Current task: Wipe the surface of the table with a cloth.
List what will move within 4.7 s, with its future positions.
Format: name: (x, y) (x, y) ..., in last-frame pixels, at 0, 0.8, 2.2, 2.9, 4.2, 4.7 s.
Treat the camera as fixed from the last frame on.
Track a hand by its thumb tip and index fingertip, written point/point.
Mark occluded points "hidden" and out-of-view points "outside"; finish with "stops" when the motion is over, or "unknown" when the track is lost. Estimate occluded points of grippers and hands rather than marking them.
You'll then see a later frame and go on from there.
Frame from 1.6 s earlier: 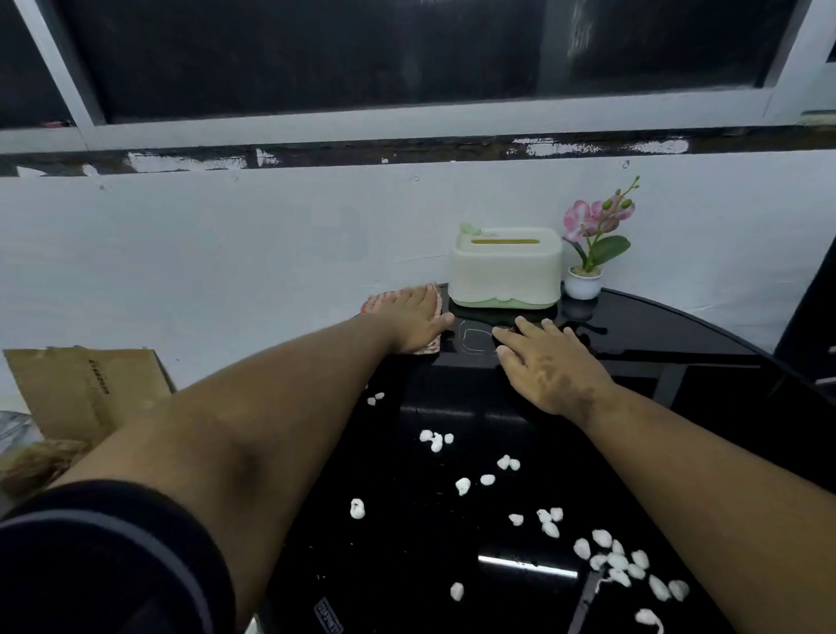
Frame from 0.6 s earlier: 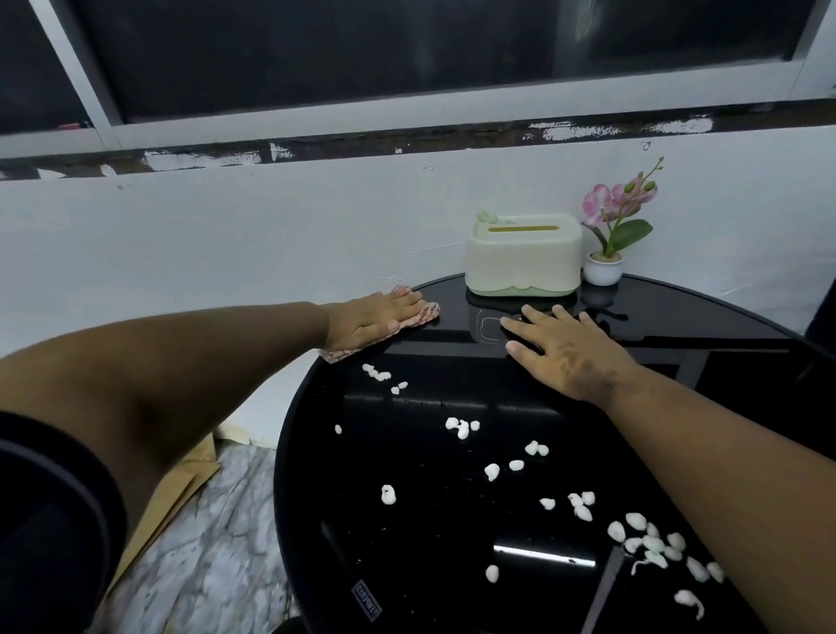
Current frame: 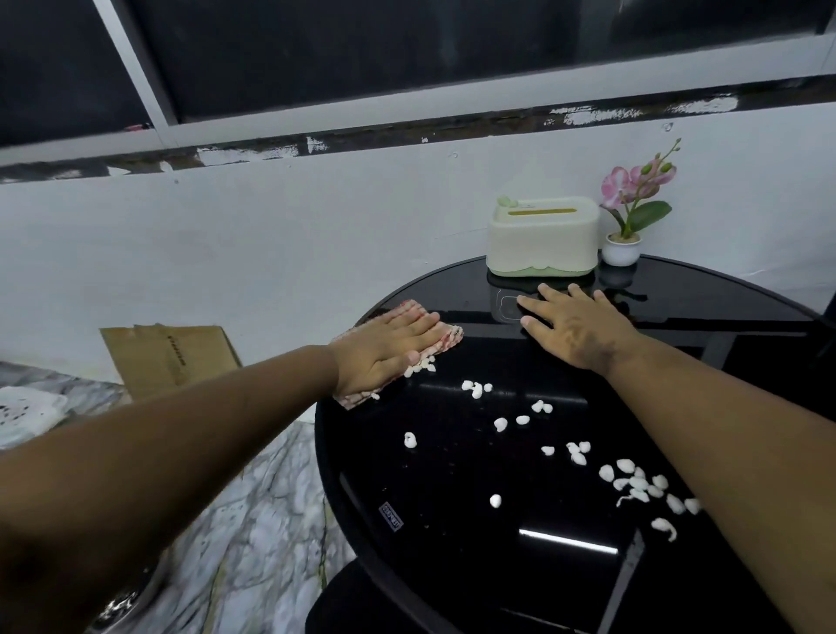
red and white checkered cloth: (392, 353) (410, 365) (437, 400) (378, 384) (415, 337) (491, 379)
bunch of small white pebbles: (542, 431) (547, 440) (557, 455) (581, 473) stops
left hand: (416, 350)/(440, 321) (453, 359)/(460, 322) (476, 401)/(502, 364) (406, 377)/(424, 343) (453, 322)/(446, 295) (530, 385)/(553, 347)
right hand: (525, 318)/(520, 295) (575, 349)/(565, 318) (595, 343)/(588, 325) (617, 393)/(601, 361) (673, 441)/(653, 391) (677, 445)/(654, 395)

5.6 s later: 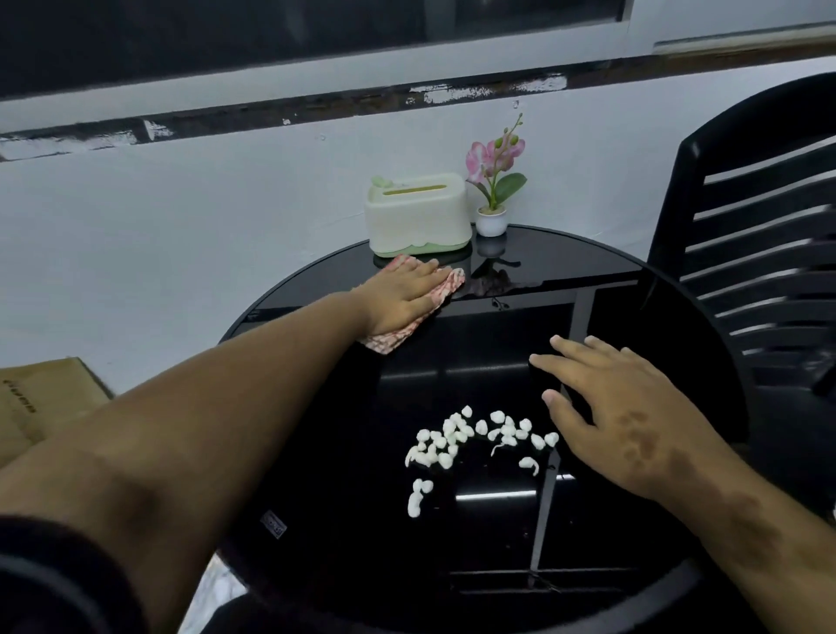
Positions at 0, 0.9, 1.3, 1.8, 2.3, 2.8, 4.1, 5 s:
red and white checkered cloth: (408, 303) (438, 397) (353, 344) (295, 488) (388, 522) (363, 371) (522, 325) (508, 320)
bunch of small white pebbles: (464, 438) (464, 450) (460, 447) (460, 447) (496, 447) (491, 456) stops
left hand: (437, 296)/(445, 267) (467, 415)/(512, 376) (388, 344)/(401, 307) (349, 455)/(360, 388) (452, 471)/(423, 400) (406, 354)/(407, 313) (570, 324)/(578, 289) (344, 440)/(333, 380)
right hand: (547, 389)/(530, 349) (551, 394)/(535, 354) (550, 395)/(534, 357) (549, 394)/(534, 356) (550, 395)/(534, 357) (609, 380)/(598, 339) (633, 378)/(640, 337) (465, 311)/(503, 278)

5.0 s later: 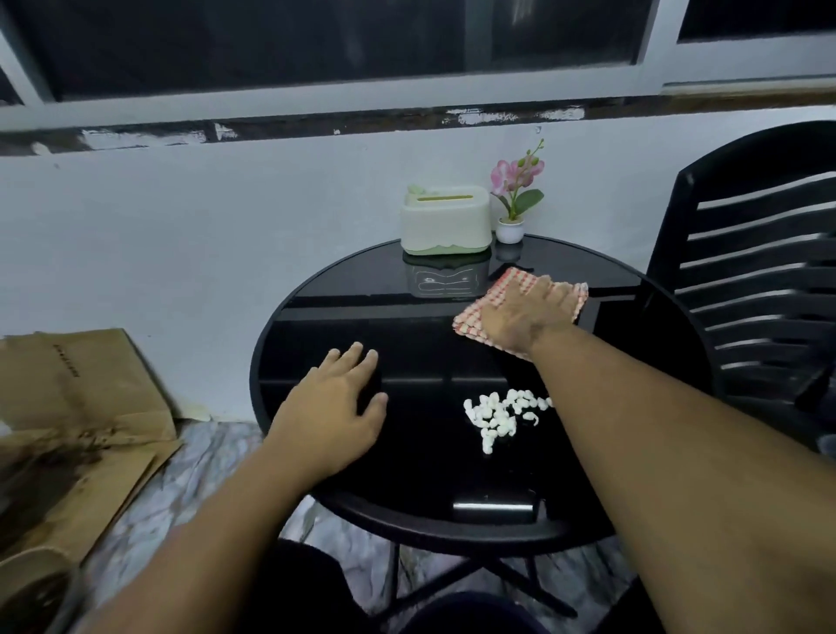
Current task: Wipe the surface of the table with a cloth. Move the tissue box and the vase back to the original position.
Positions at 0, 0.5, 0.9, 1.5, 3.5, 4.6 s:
red and white checkered cloth: (520, 312) (604, 317) (585, 355) (550, 421) hidden hidden
bunch of small white pebbles: (500, 412) (500, 412) (500, 412) (481, 417) hidden hidden
left hand: (384, 389)/(375, 345) (383, 396)/(377, 352) (384, 398)/(376, 355) (383, 395)/(376, 354) (387, 420)/(390, 367) (388, 420)/(391, 367)
right hand: (483, 302)/(518, 277) (580, 330)/(571, 295) unknown

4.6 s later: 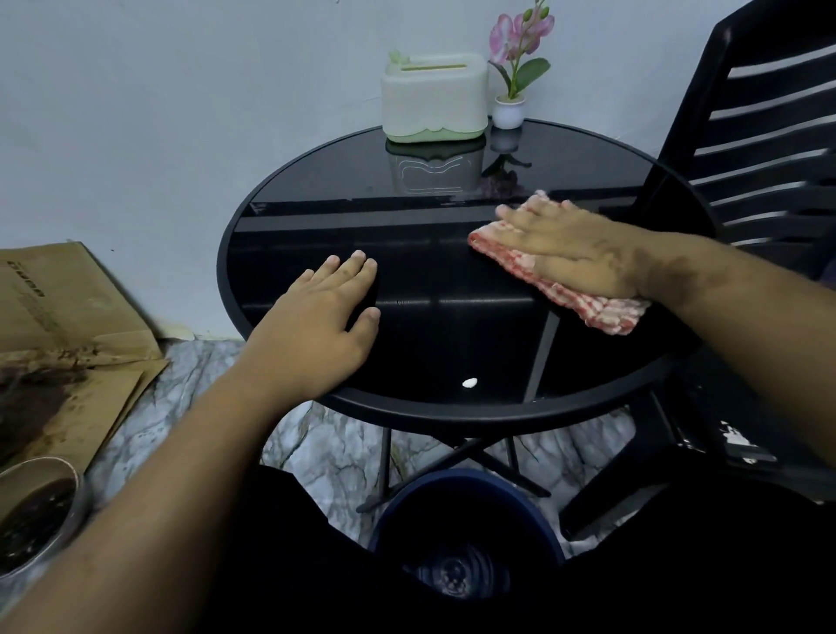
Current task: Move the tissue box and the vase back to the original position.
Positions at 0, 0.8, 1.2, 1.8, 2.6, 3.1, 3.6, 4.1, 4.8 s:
red and white checkered cloth: hidden hidden (578, 311) (595, 308) (582, 314) stops
white and green tissue box: (435, 98) (435, 98) (435, 98) (435, 98) (436, 94) (412, 96) (371, 137) (382, 149) (382, 149)
left hand: (373, 308)/(375, 255) (372, 306)/(374, 254) (373, 305)/(374, 252) (378, 263)/(371, 221) (426, 93)/(400, 80) (393, 93)/(372, 69) (348, 141)/(324, 106) (398, 99)/(370, 56) (411, 131)/(401, 87)

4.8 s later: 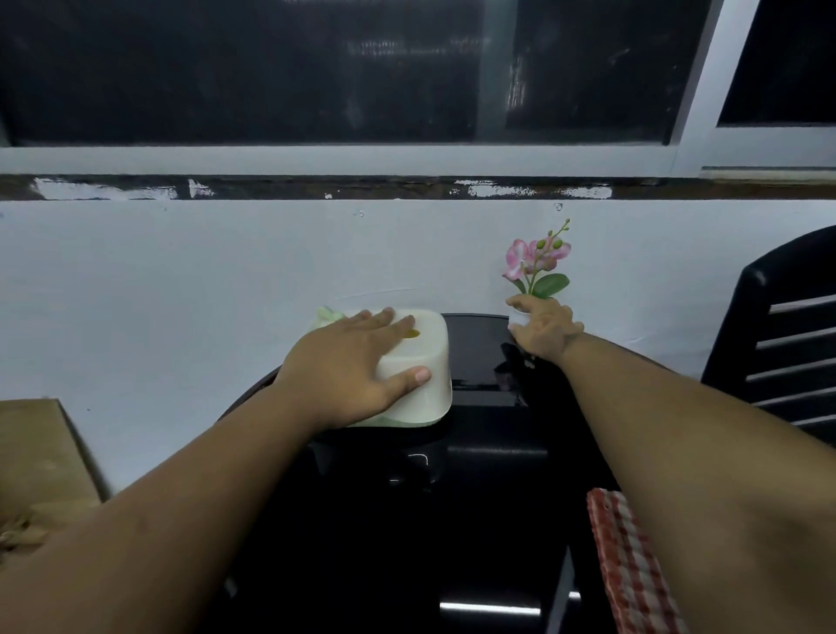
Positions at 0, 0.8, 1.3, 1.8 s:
small white vase with pink orchid: (524, 314) (487, 373) (484, 382) (493, 392)
right hand: (510, 324)/(506, 302) (481, 378)/(470, 357) (467, 404)/(461, 360) (506, 439)/(487, 378)

